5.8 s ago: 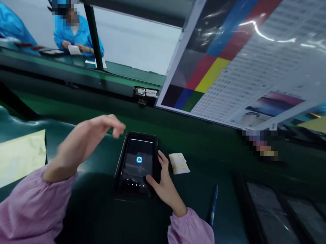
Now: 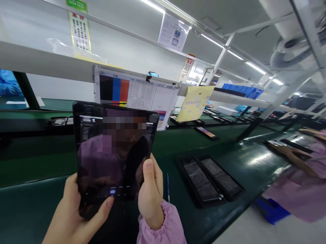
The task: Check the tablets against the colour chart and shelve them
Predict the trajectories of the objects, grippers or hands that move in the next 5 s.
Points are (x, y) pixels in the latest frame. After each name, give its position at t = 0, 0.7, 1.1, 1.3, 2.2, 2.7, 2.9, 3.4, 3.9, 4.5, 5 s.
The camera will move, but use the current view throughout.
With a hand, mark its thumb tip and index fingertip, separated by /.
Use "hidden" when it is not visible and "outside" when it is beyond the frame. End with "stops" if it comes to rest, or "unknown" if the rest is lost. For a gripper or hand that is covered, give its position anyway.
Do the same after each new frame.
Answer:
black tablet: (115, 161) (116, 155) (115, 152) (116, 152) (119, 149) (120, 148) (123, 146) (125, 142) (131, 139) (132, 141) (94, 191)
left hand: (111, 192)/(91, 174) (109, 192)/(90, 176) (109, 192)/(90, 175) (109, 192)/(90, 176) (108, 191)/(90, 174) (110, 191)/(90, 173) (107, 193)/(93, 169) (89, 192)/(91, 165) (89, 189)/(93, 157) (91, 191)/(99, 161) (68, 207)/(68, 202)
right hand: (148, 158)/(139, 150) (147, 157)/(135, 149) (147, 157)/(133, 151) (148, 157)/(134, 149) (156, 155)/(134, 145) (156, 155)/(132, 143) (157, 155)/(133, 144) (155, 154)/(135, 144) (157, 154)/(136, 143) (155, 150)/(137, 139) (127, 163)/(119, 163)

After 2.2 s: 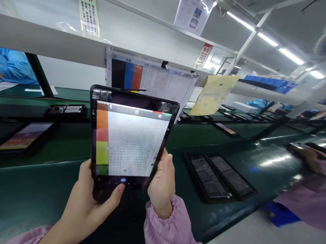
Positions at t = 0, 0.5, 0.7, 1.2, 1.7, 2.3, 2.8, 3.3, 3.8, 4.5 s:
black tablet: (131, 140) (132, 139) (135, 137) (138, 133) (143, 130) (144, 133) (105, 177) (113, 178) (113, 178) (119, 183)
small white pad: hidden hidden hidden hidden hidden hidden (144, 157) (141, 159) (141, 156) (136, 156)
left hand: (120, 180)/(102, 162) (121, 179)/(103, 161) (119, 181)/(105, 158) (102, 178)/(104, 153) (102, 176)/(105, 146) (103, 178)/(111, 150) (82, 188)/(82, 184) (82, 182)/(80, 179) (97, 163)/(94, 150) (107, 197)/(101, 173)
right hand: (172, 149)/(147, 137) (172, 149)/(146, 135) (173, 149)/(146, 136) (171, 148)/(149, 136) (173, 149)/(149, 135) (170, 144)/(150, 131) (137, 154)/(128, 154) (138, 162)/(145, 156) (143, 156)/(144, 146) (139, 160)/(139, 150)

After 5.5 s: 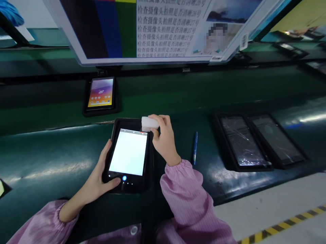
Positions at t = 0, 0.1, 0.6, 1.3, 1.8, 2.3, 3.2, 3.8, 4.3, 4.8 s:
black tablet: (129, 157) (129, 156) (130, 161) (80, 193) (75, 187) (76, 164) (105, 84) stops
black tablet: (101, 93) (101, 93) (101, 93) (101, 93) (101, 93) (101, 93) (101, 93) (146, 73) (116, 158) (109, 169)
black tablet tray: (132, 157) (132, 157) (132, 157) (96, 179) (88, 180) (84, 163) (105, 89) stops
black tablet tray: (101, 96) (101, 96) (101, 96) (101, 96) (101, 96) (101, 96) (101, 96) (149, 84) (118, 160) (113, 167)
small white pad: (150, 124) (150, 123) (176, 120) (179, 120) stops
left hand: (120, 173)/(109, 143) (120, 174)/(109, 143) (121, 177)/(111, 142) (91, 207)/(68, 189) (84, 203)/(65, 188) (93, 181)/(49, 172) (142, 103)/(137, 95) (140, 98)/(140, 95) (95, 191)/(98, 172) (82, 137)/(93, 132)
right hand: (157, 129)/(147, 118) (157, 128)/(149, 117) (180, 124)/(180, 113) (124, 163)/(115, 144) (118, 170)/(110, 148) (124, 156)/(117, 146) (136, 149)/(131, 141) (161, 125)/(161, 120) (135, 156)/(140, 125) (130, 174)/(132, 132)

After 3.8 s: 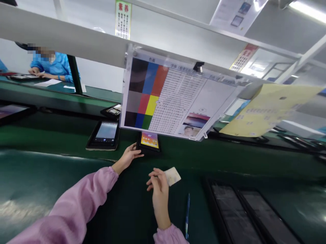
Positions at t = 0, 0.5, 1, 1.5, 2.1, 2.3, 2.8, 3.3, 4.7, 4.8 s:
black tablet: (150, 140) (106, 200) (106, 203) (104, 198) (104, 200) (101, 204) (80, 216) (77, 219) (83, 233) (83, 232)
black tablet tray: (150, 144) (107, 203) (105, 205) (100, 217) stops
left hand: (141, 147)/(141, 144) (68, 241)/(76, 217) (86, 169)/(94, 166) (91, 174)/(98, 167) (93, 168)/(97, 169) (87, 165)/(93, 173) (87, 173)/(93, 174) (90, 174)/(98, 178) (83, 184)/(95, 185) (84, 184)/(95, 186)
right hand: (153, 175)/(154, 170) (124, 203)/(136, 170) (112, 227)/(126, 175) outside/(122, 182) outside/(121, 184) outside/(122, 183) (118, 196)/(124, 177) (115, 213)/(122, 191) (129, 214)/(126, 206) (129, 212)/(126, 204)

